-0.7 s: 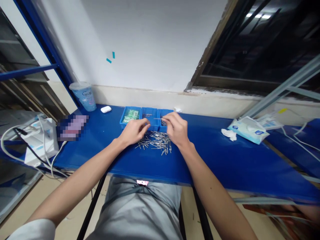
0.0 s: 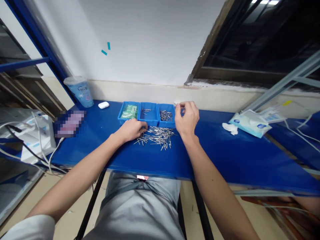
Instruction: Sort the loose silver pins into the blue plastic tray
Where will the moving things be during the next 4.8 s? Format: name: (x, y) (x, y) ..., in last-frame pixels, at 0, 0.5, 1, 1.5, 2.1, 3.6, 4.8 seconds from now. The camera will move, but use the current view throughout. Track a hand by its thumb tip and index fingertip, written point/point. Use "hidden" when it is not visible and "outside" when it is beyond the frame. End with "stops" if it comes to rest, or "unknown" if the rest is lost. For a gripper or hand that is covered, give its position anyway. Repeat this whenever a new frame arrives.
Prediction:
left hand: (145, 130)/(146, 130) (146, 129)/(146, 130) (149, 128)/(147, 128) (149, 123)/(149, 122) (148, 123)/(150, 123) (149, 121)/(149, 124) (150, 122)/(152, 123)
right hand: (178, 105)/(177, 109) (153, 122)/(153, 126) (152, 124)/(152, 126) (153, 121)/(152, 125) (151, 124)/(148, 123) (156, 118)/(153, 120) (154, 120)/(154, 125)

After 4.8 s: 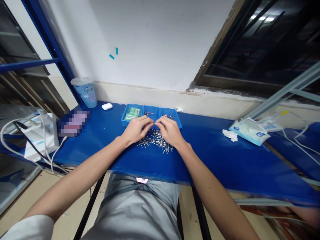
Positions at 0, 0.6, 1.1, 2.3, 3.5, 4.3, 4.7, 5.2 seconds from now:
silver pin: (154, 123) (158, 119) (197, 105) hidden hidden hidden hidden hidden
left hand: (153, 124)/(154, 126) (150, 120)/(151, 123) (152, 134)/(153, 134) (149, 138)/(149, 140) (152, 127)/(152, 126) (153, 127)/(151, 128) (154, 128)/(151, 130) (154, 126)/(150, 132)
right hand: (157, 122)/(156, 127) (164, 118)/(161, 122) (199, 112)/(196, 111) (162, 121)/(163, 123) (154, 128)/(154, 130) (156, 124)/(153, 126) (156, 123)/(157, 128) (157, 122)/(156, 127)

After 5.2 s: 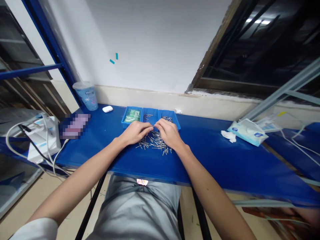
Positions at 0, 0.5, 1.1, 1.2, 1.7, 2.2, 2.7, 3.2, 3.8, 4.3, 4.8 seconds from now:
silver pin: (154, 126) (163, 117) (187, 107) (190, 107) (182, 110) hidden hidden hidden hidden hidden hidden
left hand: (153, 128)/(149, 134) (151, 126)/(149, 132) (151, 136)/(152, 137) (150, 136)/(152, 136) (148, 136)/(150, 136) (148, 134)/(148, 136) (149, 136)/(149, 136) (148, 135)/(149, 136) (146, 135)/(150, 136) (147, 135)/(149, 136) (150, 134)/(150, 134)
right hand: (156, 124)/(155, 129) (168, 117)/(165, 121) (190, 112)/(188, 113) (192, 112)/(190, 112) (186, 111)/(181, 111) (172, 117)/(167, 119) (153, 135)/(153, 136) (153, 136)/(152, 137) (153, 136)/(153, 138) (153, 137)/(153, 139) (154, 134)/(153, 135)

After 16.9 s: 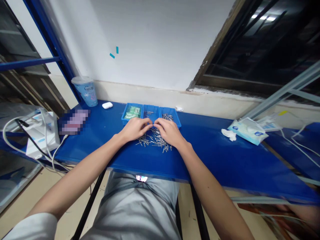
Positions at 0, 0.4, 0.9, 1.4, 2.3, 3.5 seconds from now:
left hand: (152, 126)/(152, 127) (152, 126)/(152, 127) (152, 126)/(151, 126) (152, 124)/(151, 126) (152, 125)/(151, 127) (153, 137)/(154, 140)

